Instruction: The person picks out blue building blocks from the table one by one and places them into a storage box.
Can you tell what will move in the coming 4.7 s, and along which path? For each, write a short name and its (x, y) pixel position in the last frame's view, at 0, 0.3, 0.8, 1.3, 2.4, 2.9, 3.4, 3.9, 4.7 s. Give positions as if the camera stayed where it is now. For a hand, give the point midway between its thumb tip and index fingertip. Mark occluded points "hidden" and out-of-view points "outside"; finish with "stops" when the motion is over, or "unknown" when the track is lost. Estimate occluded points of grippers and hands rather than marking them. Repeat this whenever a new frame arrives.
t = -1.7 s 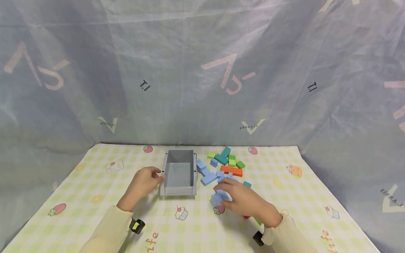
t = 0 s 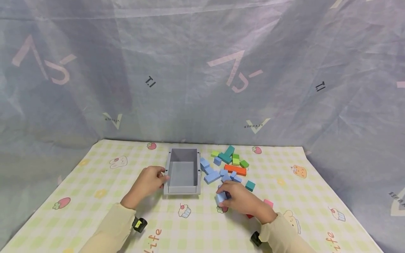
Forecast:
light blue cube block: (221, 197) (221, 198) (213, 170) (181, 172) (176, 179) stops
right hand: (218, 200) (218, 200) (209, 173) (178, 174) (175, 176) (205, 164) (227, 167) (231, 175) (231, 176)

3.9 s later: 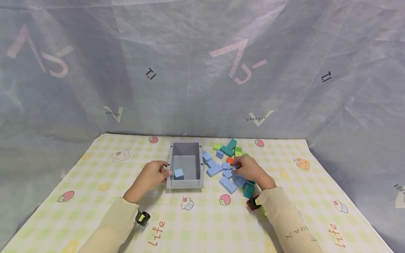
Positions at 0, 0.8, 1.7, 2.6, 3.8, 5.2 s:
small light blue block: (235, 168) (234, 168) (221, 149) (187, 160) (184, 169) (192, 174)
right hand: (233, 169) (233, 170) (220, 150) (184, 161) (181, 170) (223, 159)

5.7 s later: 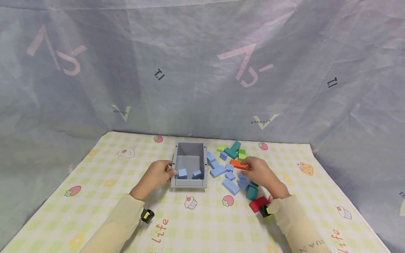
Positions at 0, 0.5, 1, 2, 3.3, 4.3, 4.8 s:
light blue block: (242, 176) (242, 174) (242, 174) (248, 172) (205, 155) (190, 169) (190, 170)
right hand: (242, 169) (241, 174) (241, 174) (247, 171) (205, 153) (187, 168) (187, 168)

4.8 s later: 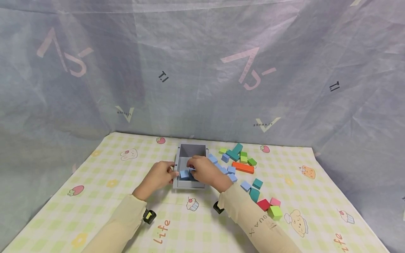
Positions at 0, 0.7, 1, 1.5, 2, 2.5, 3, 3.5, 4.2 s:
light blue block: (246, 186) (246, 186) (246, 186) (246, 186) (246, 186) (245, 185) (245, 185) (245, 185) (248, 173)
right hand: (189, 170) (189, 164) (205, 160) (234, 166) (241, 181) (241, 186) (241, 187) (240, 187) (244, 176)

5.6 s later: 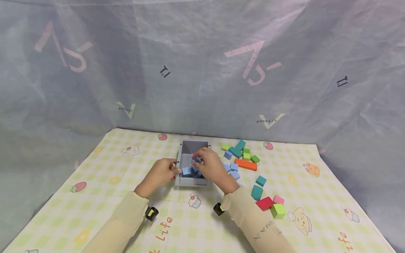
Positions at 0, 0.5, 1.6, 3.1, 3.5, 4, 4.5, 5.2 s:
small light blue block: (234, 167) (234, 167) (234, 167) (234, 167) (233, 166) (233, 166) (233, 166) (239, 151)
right hand: (192, 162) (191, 163) (190, 162) (232, 163) (232, 166) (232, 166) (231, 166) (238, 150)

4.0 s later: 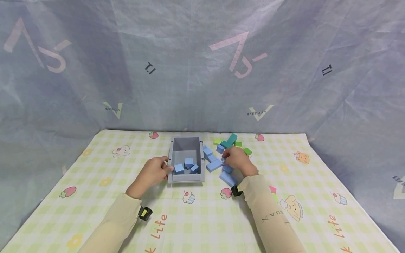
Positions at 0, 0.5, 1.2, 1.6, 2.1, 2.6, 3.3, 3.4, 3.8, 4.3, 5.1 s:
small light blue block: (225, 160) (225, 160) (230, 145) (215, 136) (193, 151) (188, 163) (188, 164) (188, 164) (189, 164) (188, 170) (188, 170)
right hand: (224, 160) (223, 161) (229, 144) (214, 136) (192, 152) (184, 165) (185, 166) (185, 166) (185, 166) (186, 160) (216, 142)

